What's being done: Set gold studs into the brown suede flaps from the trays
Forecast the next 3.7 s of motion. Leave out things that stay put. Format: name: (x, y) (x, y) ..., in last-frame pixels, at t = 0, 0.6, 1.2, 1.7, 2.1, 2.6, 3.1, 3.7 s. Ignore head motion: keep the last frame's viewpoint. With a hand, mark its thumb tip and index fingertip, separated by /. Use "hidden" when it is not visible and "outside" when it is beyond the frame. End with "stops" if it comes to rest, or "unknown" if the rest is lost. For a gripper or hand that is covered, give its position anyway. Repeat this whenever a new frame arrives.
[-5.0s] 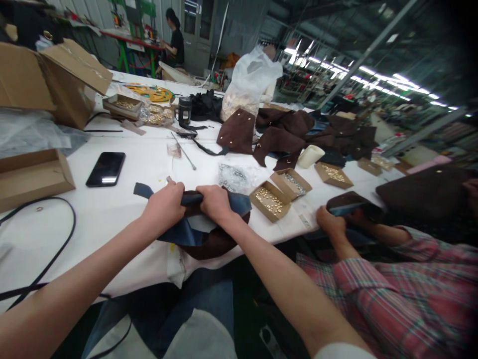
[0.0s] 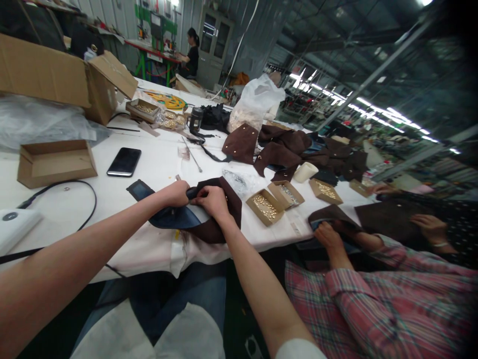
brown suede bag piece with blue lining: (200, 213) (202, 224) (211, 243) (223, 254) (221, 279) (218, 287) (216, 299) (231, 292)
left hand: (188, 202)/(186, 199) (186, 204)/(192, 202) (202, 250)/(218, 226) (192, 256)/(211, 259) (187, 276)/(219, 266) (196, 286)/(214, 283) (194, 286)/(212, 287) (199, 288)/(222, 282)
right hand: (194, 201)/(196, 198) (206, 201)/(196, 199) (231, 233)/(220, 219) (243, 271)/(225, 257) (244, 290)/(226, 286) (241, 304)/(225, 303) (239, 313)/(227, 311) (259, 300)/(243, 288)

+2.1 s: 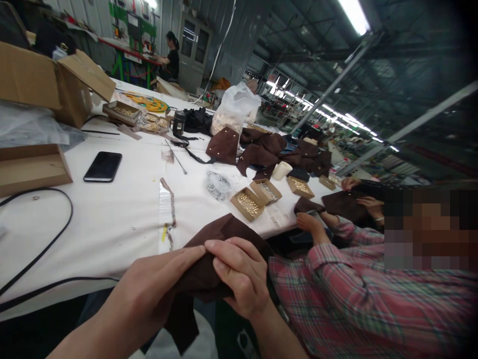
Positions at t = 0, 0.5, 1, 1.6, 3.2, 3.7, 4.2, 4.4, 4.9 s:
brown suede bag piece with blue lining: (205, 267) (203, 274) (201, 286) (215, 277) (202, 252) (207, 242) (211, 253) (224, 261) (212, 286)
left hand: (174, 269)/(203, 256) (183, 277)/(199, 272) (181, 278)/(198, 276) (185, 279)/(207, 271) (219, 214)/(207, 193) (245, 202)/(246, 203) (255, 197)/(254, 200) (243, 210)/(239, 209) (216, 254)/(217, 254)
right hand: (226, 274)/(210, 272) (223, 285)/(209, 286) (221, 293)/(210, 293) (238, 280)/(225, 272) (211, 228)/(209, 223) (213, 227)/(210, 224) (218, 228)/(214, 224) (230, 243)/(225, 236) (227, 270)/(222, 259)

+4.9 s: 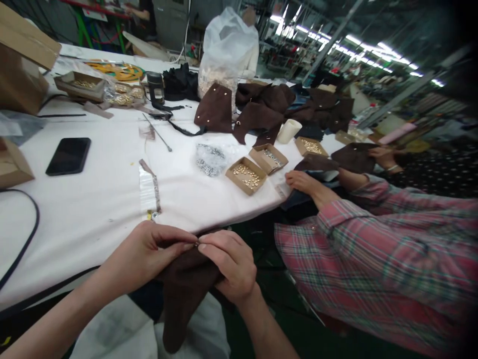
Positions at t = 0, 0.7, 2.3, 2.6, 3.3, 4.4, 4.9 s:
brown suede bag piece with blue lining: (188, 281) (182, 292) (199, 228) (206, 223) (202, 224) (188, 214) (189, 223)
left hand: (195, 242)/(200, 241) (187, 253)/(196, 250) (190, 236)/(170, 195) (185, 217)/(175, 181) (168, 182)/(168, 193) (164, 172)/(158, 179) (169, 198)/(160, 165)
right hand: (210, 259)/(199, 249) (208, 265)/(191, 259) (192, 186)/(186, 184) (197, 189)/(194, 185) (215, 155)/(220, 152) (183, 199)/(174, 197) (180, 202)/(174, 199)

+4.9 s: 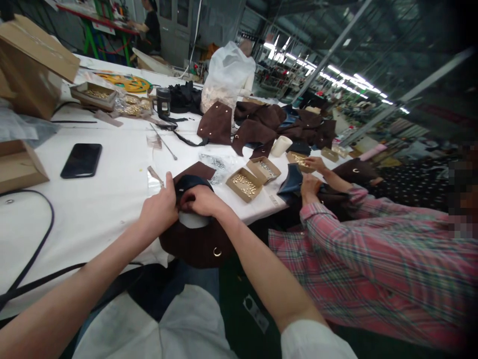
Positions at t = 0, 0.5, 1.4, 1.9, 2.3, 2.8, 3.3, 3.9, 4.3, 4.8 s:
brown suede bag piece with blue lining: (194, 227) (193, 220) (192, 216) (194, 218) (190, 227) (196, 229) (203, 235) (234, 262) (233, 278) (217, 264)
left hand: (176, 204)/(169, 174) (170, 198)/(168, 197) (174, 206)/(174, 203) unknown
right hand: (186, 207)/(181, 205) (188, 204)/(182, 204) (184, 205)/(183, 201) (194, 189)/(195, 190) (179, 181)/(166, 173) (184, 192)/(181, 194) (201, 194)/(194, 191) (254, 240)/(243, 233) (258, 255)/(242, 241) (232, 228)/(227, 222)

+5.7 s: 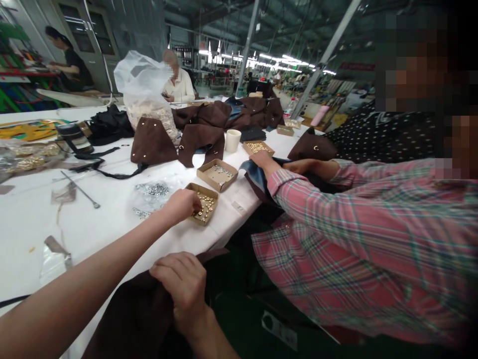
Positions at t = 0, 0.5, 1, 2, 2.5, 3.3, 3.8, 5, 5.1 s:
brown suede bag piece with blue lining: (138, 317) outside outside outside outside (119, 301) (129, 305) (91, 294) (86, 298)
small gold stud: hidden hidden (127, 331) outside hidden hidden hidden hidden hidden
left hand: (199, 209)/(201, 211) (179, 234)/(179, 234) (125, 337)/(134, 331) outside outside/(67, 351) (78, 285)/(78, 283) (76, 344)/(50, 247) outside/(40, 309) outside/(39, 310)
right hand: (155, 283)/(149, 275) (167, 298)/(158, 290) outside outside (126, 293)/(113, 288) (124, 265)/(80, 260) (86, 262)/(105, 258) (183, 168)/(186, 171) (192, 166)/(195, 168)

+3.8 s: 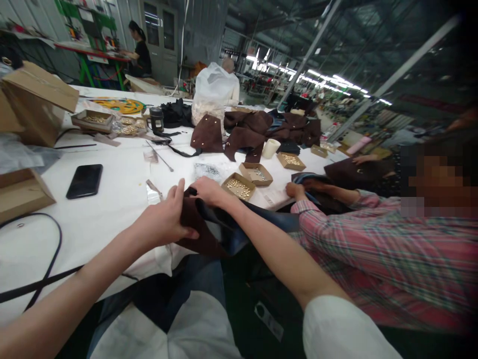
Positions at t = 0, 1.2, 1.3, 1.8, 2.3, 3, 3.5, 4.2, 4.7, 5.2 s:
brown suede bag piece with blue lining: (213, 225) (201, 211) (199, 211) (202, 216) (204, 219) (209, 213) (208, 212) (204, 208) (203, 219) (200, 223)
left hand: (195, 230)/(183, 180) (168, 197)/(168, 211) (169, 196)/(169, 212) unknown
right hand: (187, 197)/(193, 199) (249, 158)/(249, 161) (254, 158)/(255, 160) (260, 176)/(264, 172) unknown

